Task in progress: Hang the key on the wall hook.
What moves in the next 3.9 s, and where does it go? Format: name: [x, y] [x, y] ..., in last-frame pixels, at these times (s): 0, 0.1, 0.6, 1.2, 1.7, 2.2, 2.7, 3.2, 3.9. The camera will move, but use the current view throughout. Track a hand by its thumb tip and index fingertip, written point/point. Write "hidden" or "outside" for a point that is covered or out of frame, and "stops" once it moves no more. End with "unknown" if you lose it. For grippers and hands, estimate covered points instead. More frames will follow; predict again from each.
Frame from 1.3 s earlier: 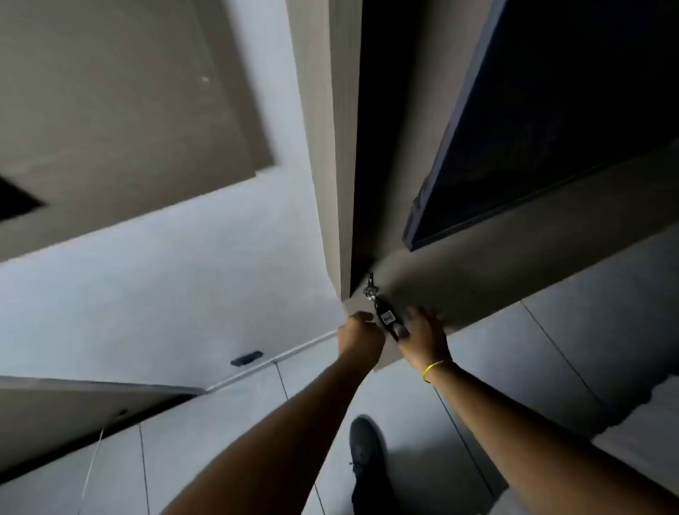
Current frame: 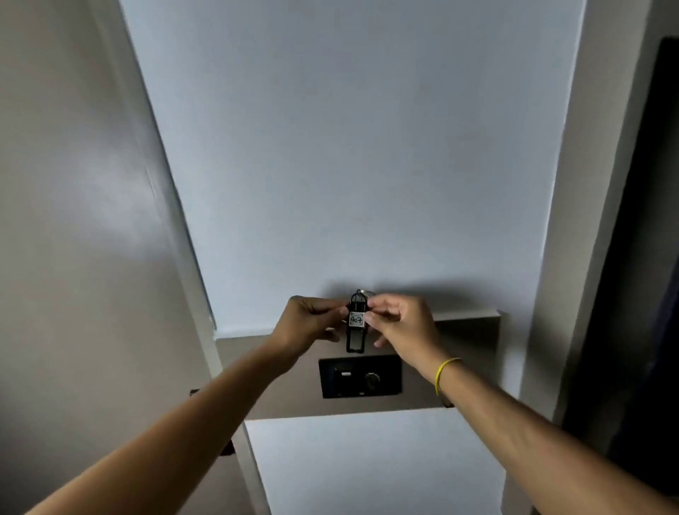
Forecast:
key with black numbered fob: [358, 319] [349, 309] [347, 320] [346, 320] [346, 320] [344, 326] [346, 337] [339, 349] [343, 361]
left hand: [343, 313]/[351, 307] [336, 303]/[344, 297] [335, 313]/[342, 310] [335, 314]/[341, 313] [334, 315]/[340, 313] [332, 320]/[338, 313] [332, 338]/[338, 328] [326, 349]/[330, 340] [330, 361]/[337, 354]
right hand: [369, 317]/[367, 308] [359, 307]/[356, 296] [358, 319]/[356, 309] [356, 319]/[354, 311] [359, 317]/[355, 310] [355, 322]/[353, 316] [356, 335]/[355, 333] [350, 350]/[348, 349] [355, 360]/[353, 360]

